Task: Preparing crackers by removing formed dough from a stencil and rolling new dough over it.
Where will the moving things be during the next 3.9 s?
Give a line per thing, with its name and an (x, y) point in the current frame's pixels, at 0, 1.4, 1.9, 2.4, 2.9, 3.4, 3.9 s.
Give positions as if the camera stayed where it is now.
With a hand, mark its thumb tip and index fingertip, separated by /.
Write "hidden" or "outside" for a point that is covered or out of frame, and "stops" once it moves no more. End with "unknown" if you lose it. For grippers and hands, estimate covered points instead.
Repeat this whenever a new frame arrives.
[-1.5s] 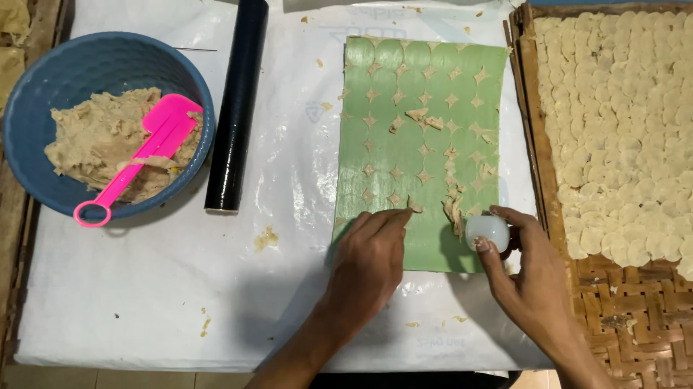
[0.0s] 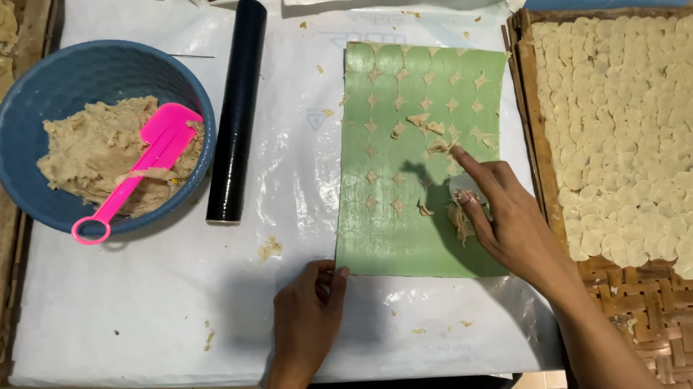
green rectangular sheet: (422, 157) (429, 173) (430, 165) (433, 165) (428, 163) (437, 165) (440, 157)
small translucent white cup: (466, 189) (491, 143) (508, 168) (504, 193) (482, 206) (499, 166) (522, 198)
left hand: (343, 276)/(335, 273) (371, 271)/(365, 253) (373, 269)/(364, 254) (377, 269)/(368, 257) (377, 269)/(369, 259) (381, 269)/(374, 254) (382, 256)/(379, 240)
right hand: (464, 197)/(457, 149) (481, 154)/(497, 125) (497, 184)/(479, 167) (489, 206)/(475, 184) (478, 220)/(481, 184) (499, 166)/(486, 155) (515, 206)/(519, 173)

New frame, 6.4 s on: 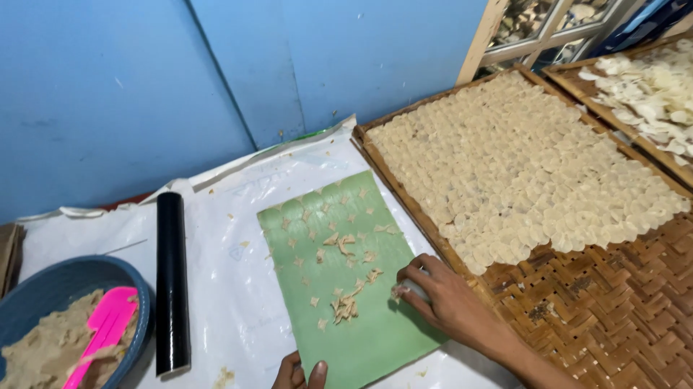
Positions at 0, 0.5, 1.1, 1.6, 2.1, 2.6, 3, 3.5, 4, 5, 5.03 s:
small translucent white cup: (412, 290) (423, 264) (416, 259) (409, 285) (402, 277) (401, 275) (417, 266) (407, 268) (423, 268) (385, 264) (386, 264)
left hand: (318, 368)/(309, 356) (331, 374)/(322, 358) (328, 362)/(297, 345) (388, 307)/(379, 309) (344, 300)/(347, 292) (328, 337)/(326, 336) (316, 365)/(316, 385) (330, 376)/(310, 382) (332, 377)/(309, 372) (325, 373)/(296, 349) (325, 373)/(295, 347)
right hand: (398, 292)/(400, 283) (407, 262)/(403, 243) (406, 260)/(396, 257) (389, 289)/(389, 288) (384, 280)/(382, 272) (386, 281)/(390, 270) (403, 261)/(396, 257) (395, 279)/(396, 250) (408, 262)/(408, 243) (381, 278)/(376, 243) (383, 277)/(382, 242)

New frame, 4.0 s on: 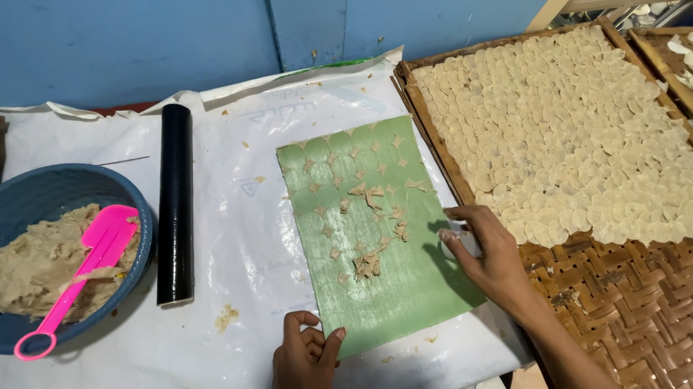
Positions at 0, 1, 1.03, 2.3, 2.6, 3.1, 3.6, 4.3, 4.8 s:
small translucent white cup: (462, 243) (420, 232) (421, 231) (409, 152) (389, 170) (398, 182) (379, 145) (381, 146) (337, 145)
left hand: (340, 334)/(317, 325) (336, 331)/(306, 301) (336, 331)/(306, 299) (332, 343)/(307, 307) (334, 339)/(310, 304) (335, 342)/(310, 303) stops
right hand: (446, 234)/(450, 212) (413, 245)/(414, 206) (414, 245)/(420, 207) (403, 160)/(415, 140) (386, 179)/(389, 159) (400, 196)/(394, 166) (381, 154)/(381, 127) (379, 157)/(384, 130) (337, 158)/(334, 129)

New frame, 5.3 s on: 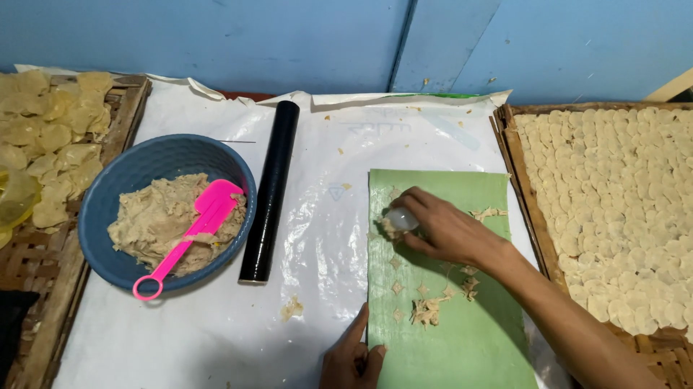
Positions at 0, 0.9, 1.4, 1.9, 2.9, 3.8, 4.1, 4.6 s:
small translucent white cup: (402, 219) (426, 209) (399, 195) (445, 202) (471, 252) (528, 230) (514, 246) (475, 282)
clump of dough scraps: (426, 311) (426, 311) (426, 311) (426, 311) (426, 311) (426, 311) (426, 311) (440, 299)
right hand: (407, 236)/(395, 209) (419, 217)/(414, 193) (403, 205)/(392, 178) (444, 216)/(445, 183) (467, 267)/(459, 237) (523, 244)/(525, 212) (510, 258)/(508, 227) (468, 308)/(462, 268)

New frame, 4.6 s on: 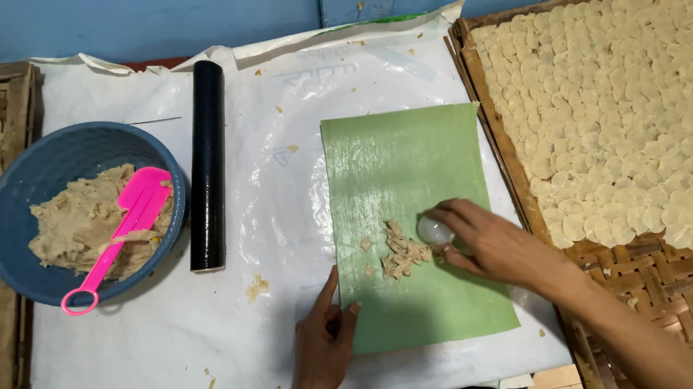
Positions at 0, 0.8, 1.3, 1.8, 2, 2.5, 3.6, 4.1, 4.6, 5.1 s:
small translucent white cup: (435, 229) (399, 220) (434, 226) (437, 232) (462, 217) (549, 160) stops
black rolling pin: (208, 166) (208, 166) (208, 166) (208, 166) (208, 166) (208, 166) (213, 156) (218, 153) stops
clump of dough scraps: (404, 252) (366, 271) (366, 271) (366, 271) (366, 271) (366, 271) (355, 262) (359, 268) (354, 215) (354, 210)
left hand: (353, 312)/(334, 272) (355, 313)/(336, 271) (354, 315)/(336, 272) (372, 299)/(342, 245) (477, 305)/(470, 273) (518, 366)/(533, 362) (239, 218)/(201, 203) (238, 217)/(206, 204) stops
right hand: (439, 252)/(429, 212) (403, 235)/(395, 196) (441, 246)/(432, 207) (442, 246)/(440, 211) (461, 233)/(473, 200) (540, 166)/(573, 138) (373, 269)/(353, 230) (375, 274)/(375, 270) (382, 224)/(360, 212) (390, 273)/(388, 262)

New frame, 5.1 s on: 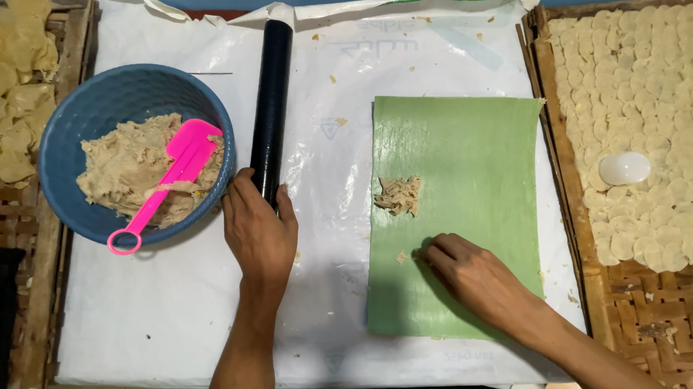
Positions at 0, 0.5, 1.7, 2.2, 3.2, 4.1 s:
black rolling pin: (270, 119) (269, 123) (279, 127) (398, 173) (415, 213) (418, 212)
clump of dough scraps: (398, 196) (398, 196) (396, 190) (397, 192) (397, 192) (410, 184)
left hand: (279, 190)/(253, 173) (281, 187)/(252, 170) (292, 192)/(261, 184) (330, 212)/(332, 180) (366, 202)/(372, 192) (391, 177)/(395, 178)
right hand: (426, 266)/(425, 253) (419, 220)/(407, 215) (431, 196)/(411, 178) (466, 177)/(462, 159) (469, 212)/(469, 182) (447, 218)/(455, 187)

